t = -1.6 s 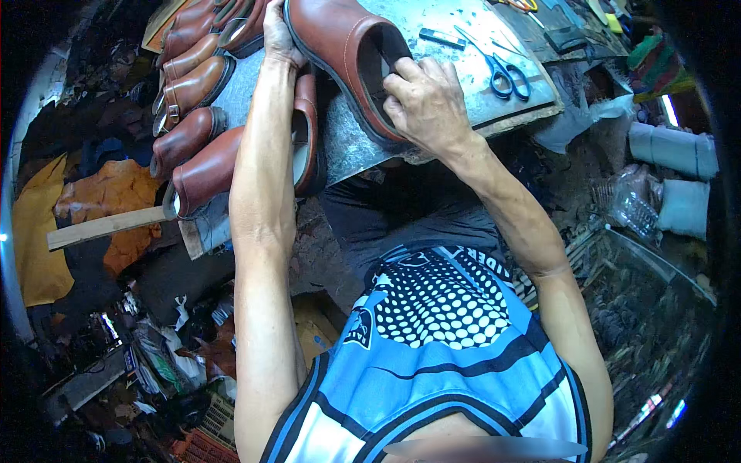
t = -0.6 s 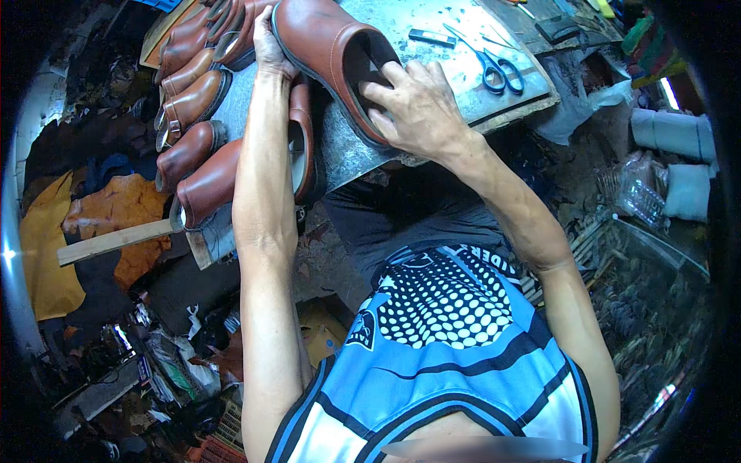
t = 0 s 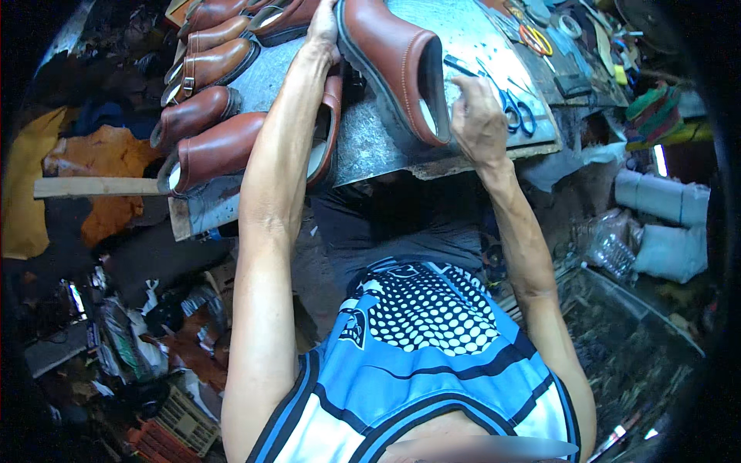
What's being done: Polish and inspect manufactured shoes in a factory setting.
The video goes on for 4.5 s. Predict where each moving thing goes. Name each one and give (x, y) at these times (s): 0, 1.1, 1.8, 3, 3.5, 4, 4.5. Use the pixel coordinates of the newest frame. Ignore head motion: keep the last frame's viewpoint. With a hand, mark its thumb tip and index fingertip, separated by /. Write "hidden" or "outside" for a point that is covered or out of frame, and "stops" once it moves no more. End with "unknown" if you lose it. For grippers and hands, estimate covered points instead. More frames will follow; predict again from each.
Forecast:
brown leather clog: (394, 69) (417, 65) (437, 71) (435, 71) (412, 71) (422, 67) (443, 43)
round grey pad: hidden (480, 103) (461, 65) (469, 100) (446, 116) (455, 116) (481, 28)
left hand: outside outside outside outside (399, 44)/(389, 23) (383, 161)/(390, 114) (424, 103)/(395, 19)
right hand: (456, 95)/(451, 79) (486, 72)/(475, 69) (445, 55)/(451, 49) (456, 99)/(463, 85) (438, 117)/(446, 103) (444, 119)/(448, 99) (469, 31)/(463, 11)

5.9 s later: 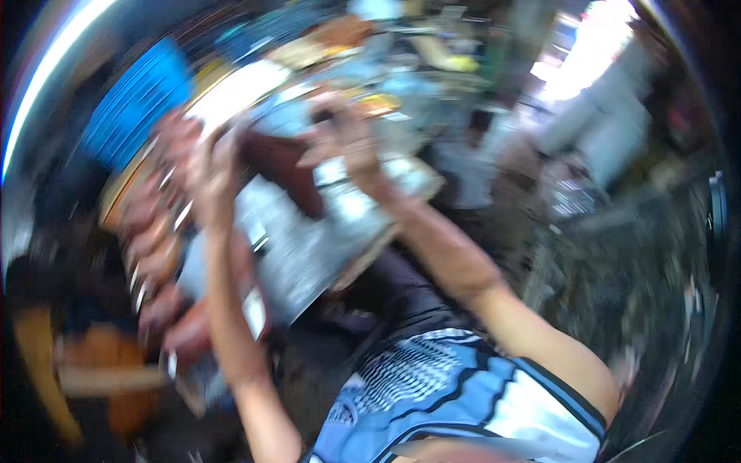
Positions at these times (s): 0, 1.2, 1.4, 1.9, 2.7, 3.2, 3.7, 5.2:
brown leather clog: (281, 168) (274, 162) (269, 164) (274, 248) (323, 244) (314, 255) stops
round grey pad: (323, 116) (265, 116) (335, 162) (354, 290) (389, 263) (393, 225) (380, 233) (383, 260)
left hand: (234, 154)/(222, 133) (250, 147)/(218, 120) (240, 149)/(208, 128) (276, 291)/(242, 270) (351, 310)/(333, 290) (211, 330)/(183, 327) (180, 345)/(188, 354) (175, 359)/(182, 358)
right hand: (308, 147)/(306, 119) (267, 120)/(265, 109) (331, 165)/(325, 156) (337, 277)/(325, 279) (370, 253)/(366, 260) (374, 207)/(369, 216) (361, 211)/(357, 220) (352, 276)/(354, 232)

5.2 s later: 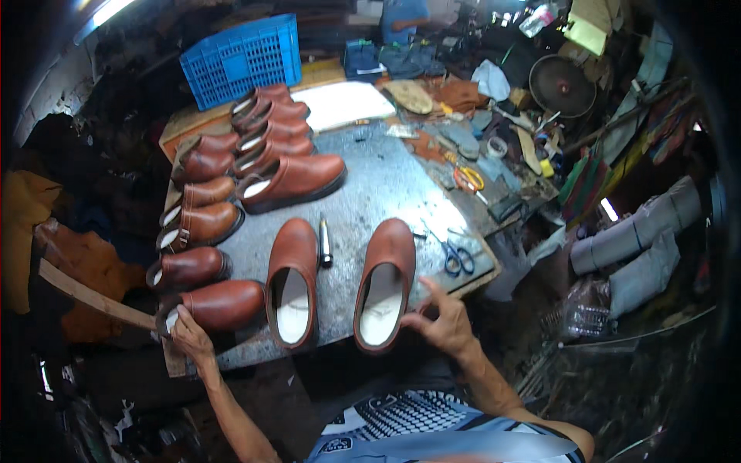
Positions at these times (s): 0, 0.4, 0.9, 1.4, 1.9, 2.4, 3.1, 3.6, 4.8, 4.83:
brown leather clog: (293, 281) (293, 281) (293, 281) (282, 273) (282, 274) (291, 277) (297, 272) (282, 265) (185, 180) (184, 180)
round grey pad: (430, 313) (423, 289) (428, 294) (422, 293) (421, 292) (421, 294) (409, 294) (437, 256) hidden hidden
black lighter: (419, 235) (419, 235) (419, 235) (419, 235) (419, 235) (419, 235) (419, 235) hidden (227, 116) (227, 116)
left hand: (181, 305)/(186, 306) (183, 285)/(185, 285) (286, 328)/(273, 311) (262, 308)/(268, 305) (260, 306)/(271, 302) (265, 324)/(277, 324) (303, 312)/(289, 307) (275, 244)/(276, 247) (182, 177)/(181, 162) (183, 177)/(181, 161)
right hand: (404, 316)/(422, 278) (402, 286)/(421, 252) (408, 291)/(424, 258) (405, 293)/(419, 261) (403, 290)/(417, 258) (403, 292)/(419, 257) (401, 289)/(412, 258) (416, 221)/(413, 213) (221, 92)/(228, 126) (225, 91)/(228, 126)

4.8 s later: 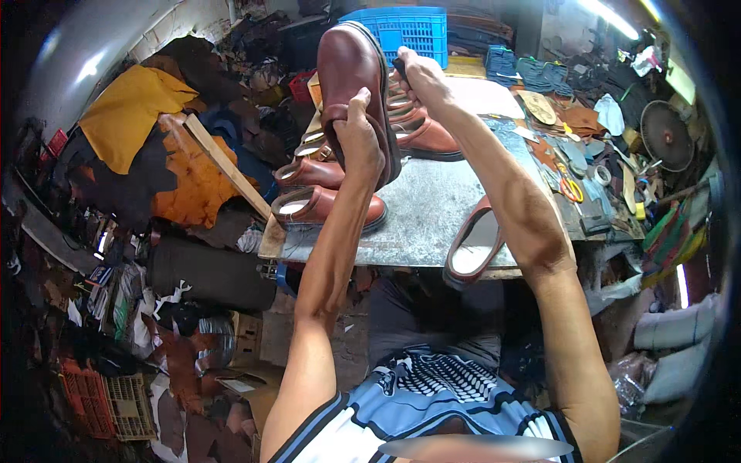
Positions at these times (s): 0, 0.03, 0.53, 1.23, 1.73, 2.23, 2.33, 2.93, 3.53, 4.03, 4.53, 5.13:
brown leather clog: (355, 98) (355, 97) (357, 93) (358, 89) (354, 91) (363, 94) (365, 95) (366, 95) (368, 96) (363, 97) (369, 95) (371, 95)
black lighter: (401, 66) (401, 66) (396, 64) (396, 76) (394, 76) (410, 42) (412, 43) (413, 45) (416, 45) (412, 47) (418, 44) (418, 41)
left hand: (360, 91)/(358, 83) (362, 90)/(359, 82) (371, 91)/(363, 78) (364, 85)/(357, 72) (356, 88)/(350, 78) (380, 108)/(364, 94) (380, 107)/(364, 93) (384, 112)/(364, 93) (382, 109)/(375, 98) (384, 112)/(369, 97) (387, 110)/(369, 95) (386, 111)/(375, 99)
right hand: (398, 48)/(397, 74) (400, 49)/(396, 75) (401, 49)/(398, 71) (399, 64)/(394, 79) (396, 70)/(391, 81) (416, 25)/(413, 50) (417, 26)/(411, 48) (415, 33)/(411, 40) (418, 42)/(417, 41) (420, 32)/(418, 45) (420, 44)/(420, 42) (421, 35)/(417, 42)

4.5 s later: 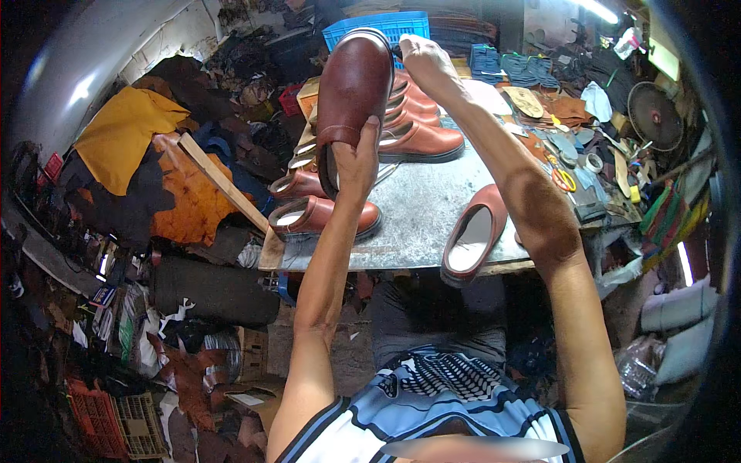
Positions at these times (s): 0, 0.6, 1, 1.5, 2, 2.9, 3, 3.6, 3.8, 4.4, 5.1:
brown leather clog: (354, 104) (356, 104) (356, 107) (359, 143) (364, 142) (370, 140) (348, 131) (332, 121) (326, 120) (325, 115) (323, 111)
black lighter: (398, 51) (398, 47) (403, 89) (408, 144) (415, 132) (445, 150) (448, 152) (418, 110) (406, 96) (406, 90) (404, 77)
left hand: (372, 118)/(354, 105) (371, 119)/(360, 108) (366, 119)/(352, 105) (336, 133)/(349, 122) (340, 130)/(351, 122) (339, 122)/(352, 124) (338, 117)/(343, 118) (324, 104)/(325, 103) (300, 99)/(308, 102) (293, 93)/(302, 99) (312, 91)/(309, 90)
right hand: (400, 51)/(400, 48) (400, 41)/(398, 48) (384, 32)/(402, 44) (392, 137)/(402, 122) (399, 115)/(401, 119) (441, 111)/(423, 124) (443, 120)/(436, 131) (412, 86)/(410, 98) (412, 82)/(403, 93) (409, 80)/(408, 84) (404, 67)/(411, 71)

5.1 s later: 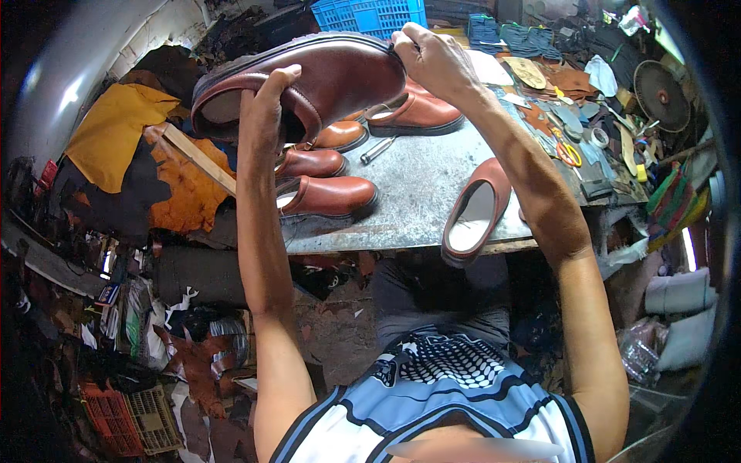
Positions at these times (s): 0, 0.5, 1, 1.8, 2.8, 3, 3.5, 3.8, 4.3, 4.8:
brown leather clog: (307, 88) (299, 86) (294, 84) (303, 93) (340, 135) (339, 133) (329, 125) (329, 120) (322, 121) (319, 123)
black lighter: (395, 46) (385, 41) (367, 37) (357, 57) (418, 75) (381, 107) (405, 111) (391, 105) (372, 100) (384, 101)
left hand: (293, 68)/(292, 67) (297, 67)/(298, 73) (313, 74)/(307, 70) (342, 84)/(331, 73) (347, 144)/(341, 119) (355, 142)/(352, 117) (367, 141)/(357, 117) (370, 136)/(370, 119) (366, 136)/(371, 120) (363, 137)/(363, 127)
right hand: (394, 36)/(403, 40) (385, 31)/(391, 35) (368, 26)/(378, 30) (351, 50)/(362, 49) (392, 86)/(390, 84) (368, 120)/(358, 99) (388, 118)/(391, 102) (371, 111)/(376, 97) (364, 105)/(367, 88) (377, 109)/(377, 92)

